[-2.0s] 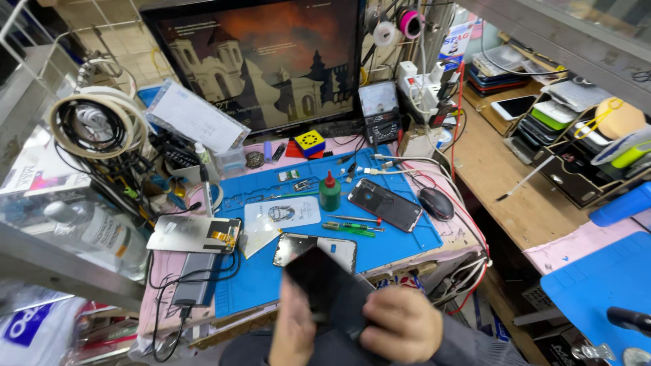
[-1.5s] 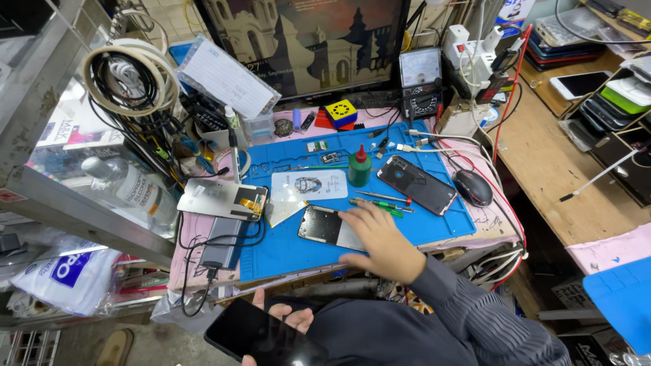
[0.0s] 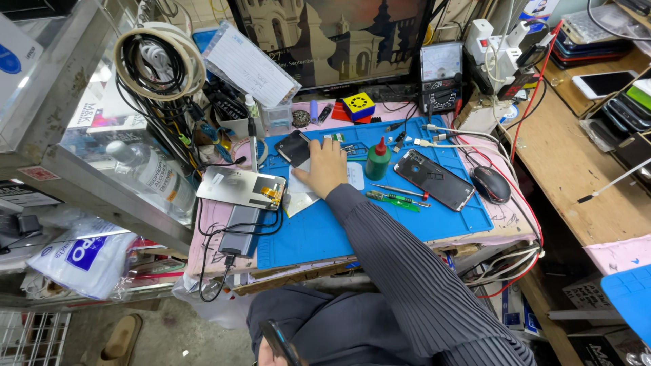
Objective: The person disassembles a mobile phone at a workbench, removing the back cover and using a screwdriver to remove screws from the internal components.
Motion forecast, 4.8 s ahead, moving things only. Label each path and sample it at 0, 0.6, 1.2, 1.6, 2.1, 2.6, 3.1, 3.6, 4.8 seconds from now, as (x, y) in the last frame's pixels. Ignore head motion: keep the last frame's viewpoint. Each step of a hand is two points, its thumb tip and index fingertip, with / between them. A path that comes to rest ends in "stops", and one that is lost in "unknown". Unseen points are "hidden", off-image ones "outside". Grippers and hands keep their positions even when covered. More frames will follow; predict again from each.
black smartphone: (282, 346) (326, 277) (362, 297) (361, 297) (352, 285) (372, 285) (374, 282) (378, 271) (398, 274)
left hand: (274, 334)/(271, 307) (328, 276)/(295, 254) (368, 308)/(367, 241) (370, 301)/(360, 248) (357, 277)/(341, 237) (384, 294)/(354, 241) (396, 304)/(354, 233) (397, 299)/(356, 226) (383, 277)/(364, 257)
right hand: (293, 171)/(311, 147) (353, 305)/(340, 276) (381, 314)/(357, 306) (377, 307)/(369, 296) (371, 300)/(372, 294) (387, 295)/(385, 269) (395, 291)/(390, 267) (399, 292)/(397, 269) (428, 281)/(431, 268)

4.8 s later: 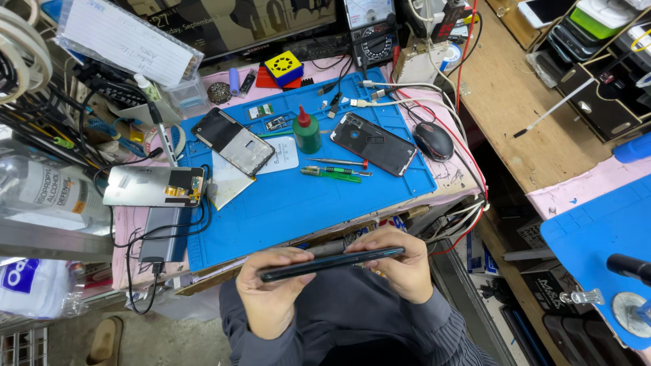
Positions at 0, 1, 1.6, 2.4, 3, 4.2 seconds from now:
black smartphone: (332, 263) (306, 226) (328, 226) (334, 225) (256, 201) (242, 193)
thin white tethered SIM ejector tool: (553, 108) (546, 122) (579, 178) (562, 172) (638, 105) (488, 128)
left hand: (311, 273)/(288, 255) (329, 244)/(294, 205) (369, 253)/(328, 207) (381, 249)/(322, 205) (293, 210)/(235, 181) (270, 203)/(234, 178)
right hand: (368, 262)/(369, 249) (482, 152)/(481, 145) (423, 251)/(415, 252) (415, 248)/(414, 244) (576, 175)/(555, 148) (289, 206)/(289, 211)

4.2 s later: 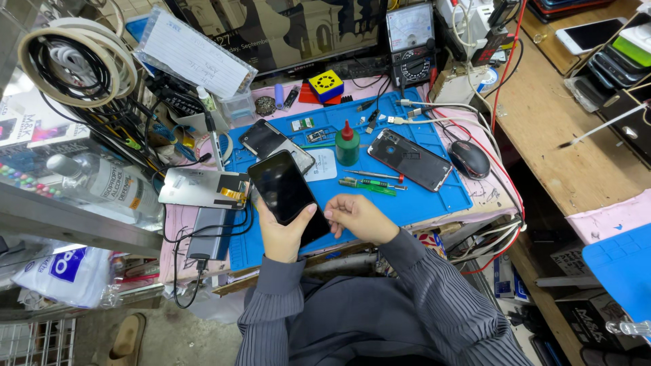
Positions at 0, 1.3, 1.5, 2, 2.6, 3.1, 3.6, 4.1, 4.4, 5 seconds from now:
black smartphone: (288, 196) (284, 197) (289, 201) (294, 200) (304, 196) (304, 195) (305, 194) (309, 195) (314, 196) (319, 186)
small black SIM tray: (331, 213) (414, 176) (428, 169) (423, 178) stops
left hand: (313, 208)/(281, 182) (307, 202)/(269, 180) (286, 195)/(272, 177) (293, 206)/(273, 177) (323, 217)/(280, 172) (324, 217)/(278, 170) (325, 217)/(279, 168) (327, 227)/(283, 169) (331, 229)/(290, 169) (337, 219)/(292, 163)
right hand: (328, 213)/(326, 217) (368, 190)/(354, 185) (432, 170)/(428, 159) (340, 233)/(333, 207) (334, 235)/(322, 220) (334, 233)/(324, 221) (332, 232)/(325, 221) (335, 229)/(328, 213) (337, 224)/(333, 207) (339, 217)/(332, 185)

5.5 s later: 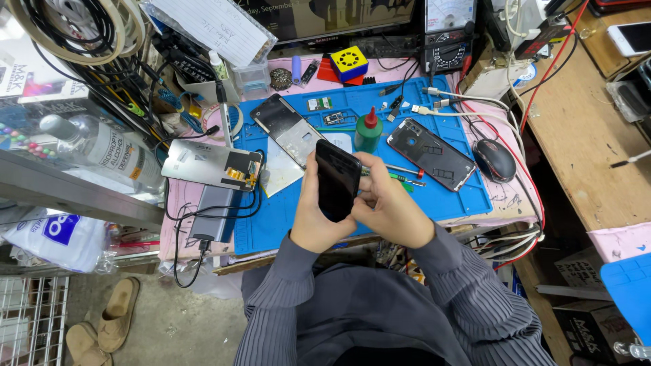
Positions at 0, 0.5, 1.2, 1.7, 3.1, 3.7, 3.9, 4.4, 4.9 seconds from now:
black smartphone: (337, 181) (344, 187) (346, 204) (351, 200) (347, 201) (286, 202) (296, 204) (321, 198) (320, 202)
black phone back cover: hidden hidden hidden hidden (372, 202) (400, 197) (418, 196) (472, 149) (441, 147)
left hand: (352, 215)/(315, 150) (368, 204)/(325, 138) (369, 222)/(343, 173) (378, 222)/(345, 167) (350, 210)/(339, 182) (242, 208)/(254, 187) (255, 210)/(262, 191) (281, 205)/(268, 194) (293, 207)/(269, 201)
right hand: (354, 204)/(350, 158) (366, 203)/(354, 160) (376, 220)/(346, 167) (375, 212)/(340, 160) (389, 178)/(375, 172) (450, 181)/(433, 170) (479, 196)/(469, 182) (517, 180)/(521, 158) (484, 152)/(492, 136)

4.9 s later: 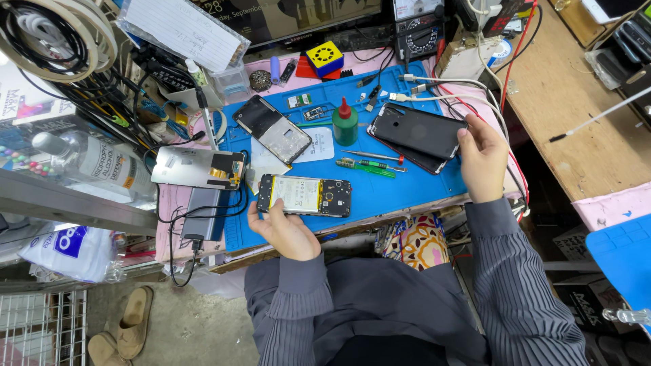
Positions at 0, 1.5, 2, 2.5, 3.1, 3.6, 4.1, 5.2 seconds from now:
black phone back cover: (419, 130) (406, 131) (410, 134) (407, 137) (411, 132) (411, 128) (408, 133) (445, 112)
right hand: (461, 131)/(468, 115) (434, 139)/(434, 129) (429, 159)/(437, 112) (422, 164)/(433, 121) (427, 163)/(434, 119) (427, 163)/(437, 120) (423, 164)/(441, 120) (453, 150)/(484, 105)

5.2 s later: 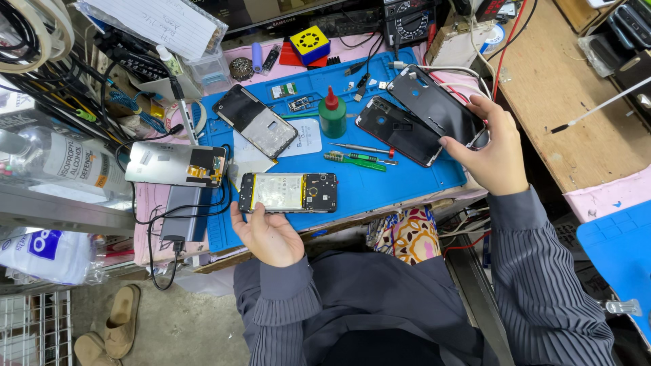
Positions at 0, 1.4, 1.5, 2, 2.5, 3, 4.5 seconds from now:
black smartphone: (288, 192) (261, 195) (262, 196) (263, 208) (286, 200) (281, 191) (281, 189)
black phone back cover: (435, 106) (388, 134) stops
left hand: (258, 206)/(234, 200) (221, 206)/(199, 194) (222, 209)/(198, 197) (226, 218)/(203, 210) (251, 209)/(229, 197) (249, 204)/(224, 193) (251, 203)/(231, 192)
right hand: (444, 144)/(476, 97) (358, 194)/(359, 180) (329, 205)/(329, 194) (325, 200)/(318, 194) (430, 144)/(432, 142) (393, 115)/(391, 112) (370, 73)/(367, 70)

